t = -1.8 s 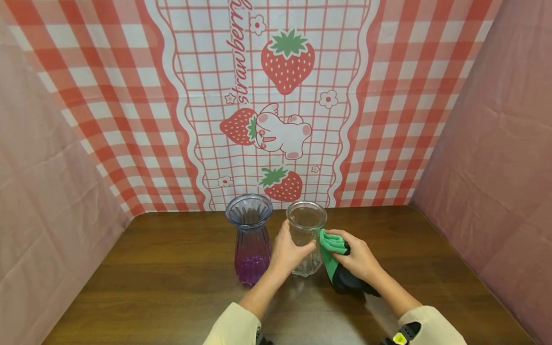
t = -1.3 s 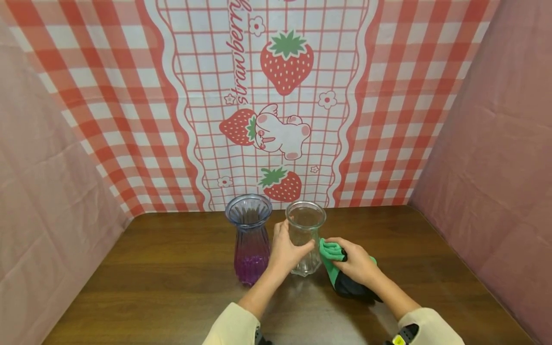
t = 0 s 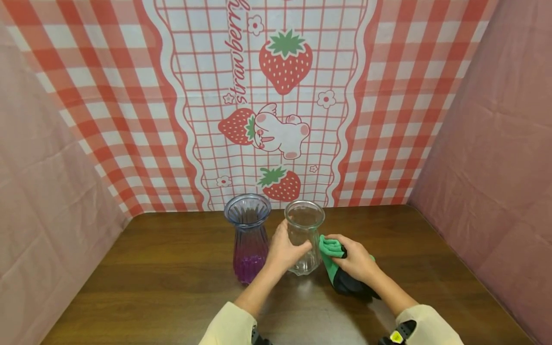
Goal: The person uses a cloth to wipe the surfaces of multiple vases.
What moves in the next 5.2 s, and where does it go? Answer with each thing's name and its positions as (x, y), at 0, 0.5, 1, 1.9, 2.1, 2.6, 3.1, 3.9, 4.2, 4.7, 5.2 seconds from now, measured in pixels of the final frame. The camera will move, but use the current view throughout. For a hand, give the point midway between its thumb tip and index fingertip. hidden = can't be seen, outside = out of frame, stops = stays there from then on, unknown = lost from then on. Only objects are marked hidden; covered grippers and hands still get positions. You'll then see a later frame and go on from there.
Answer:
green and black cloth: (340, 265) (337, 254) (338, 257) (338, 258) (338, 257) (340, 265) (340, 256) (340, 266) (340, 259) (337, 260) (343, 271)
right hand: (332, 246) (332, 234) (331, 237) (331, 235) (331, 236) (331, 246) (333, 235) (331, 246) (334, 240) (330, 240) (329, 253)

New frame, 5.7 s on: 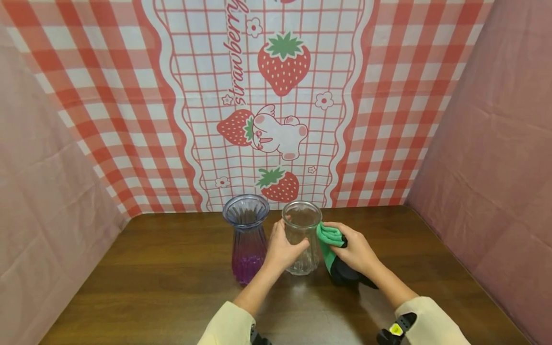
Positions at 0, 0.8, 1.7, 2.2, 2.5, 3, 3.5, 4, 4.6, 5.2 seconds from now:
green and black cloth: (336, 254) (338, 266) (336, 260) (338, 264) (335, 255) (338, 265) (339, 261) (334, 256) stops
right hand: (330, 233) (329, 247) (328, 241) (329, 245) (328, 235) (328, 247) (330, 242) stops

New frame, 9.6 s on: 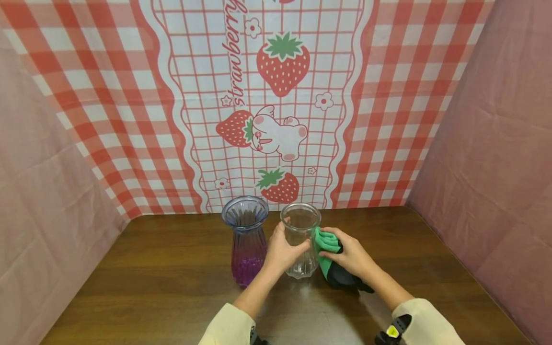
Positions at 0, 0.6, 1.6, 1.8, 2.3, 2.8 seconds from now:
green and black cloth: (334, 259) (341, 258) (355, 256) (354, 257) (352, 262) (352, 262)
left hand: (303, 229) (303, 228) (303, 228) (303, 227) (300, 232) (295, 246)
right hand: (325, 241) (332, 243) (335, 257) (332, 261) (322, 262) (329, 253)

